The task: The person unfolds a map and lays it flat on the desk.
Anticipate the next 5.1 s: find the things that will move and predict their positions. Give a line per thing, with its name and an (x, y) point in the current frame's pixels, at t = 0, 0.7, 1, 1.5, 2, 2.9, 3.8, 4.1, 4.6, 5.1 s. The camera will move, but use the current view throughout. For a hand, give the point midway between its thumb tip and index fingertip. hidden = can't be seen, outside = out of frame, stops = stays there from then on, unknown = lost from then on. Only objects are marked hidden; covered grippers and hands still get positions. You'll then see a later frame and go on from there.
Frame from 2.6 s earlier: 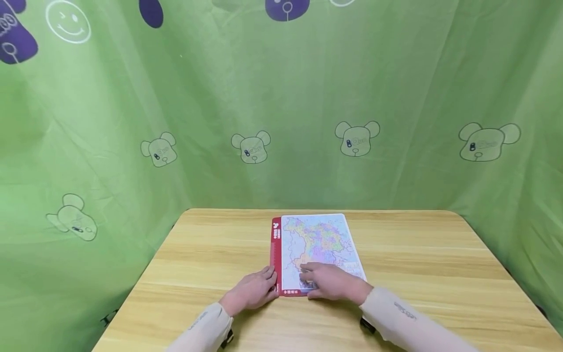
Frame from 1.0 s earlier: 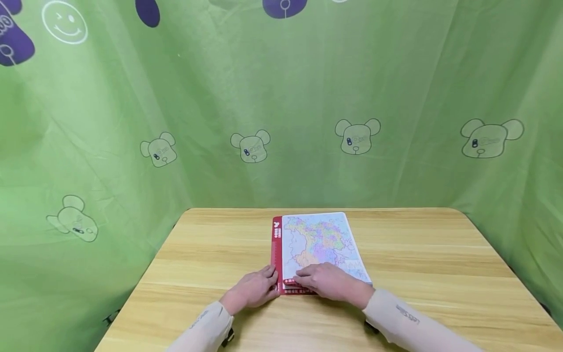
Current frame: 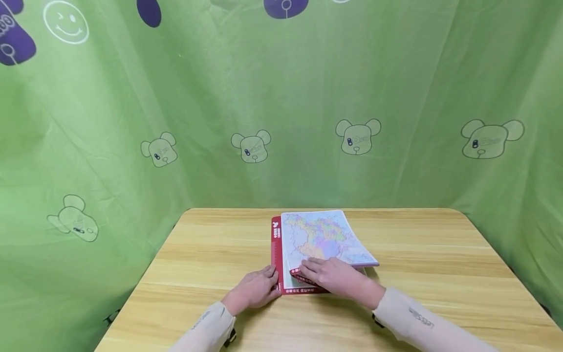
folding map with red border: (320, 249) (327, 246) (330, 245) (333, 244) (336, 244) (340, 241) (340, 238) (342, 238) (349, 240) (351, 245)
left hand: (294, 280) (294, 280) (295, 280) (293, 280) (294, 281) (277, 276) (264, 275) (261, 274) (258, 273) (253, 272)
right hand: (321, 269) (342, 255) (352, 254) (361, 250) (371, 250) (393, 246) (414, 252) (419, 256) (430, 267) (434, 273)

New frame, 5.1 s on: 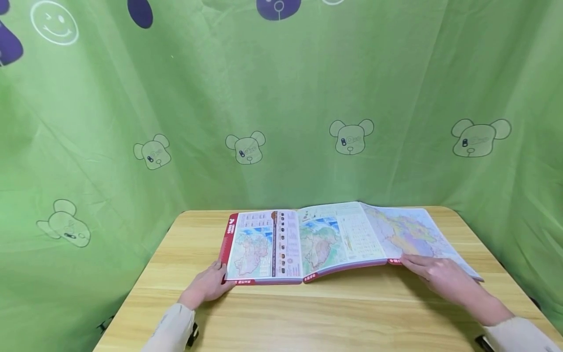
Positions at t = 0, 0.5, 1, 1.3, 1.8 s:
right hand: (419, 264) (417, 269) (418, 274) stops

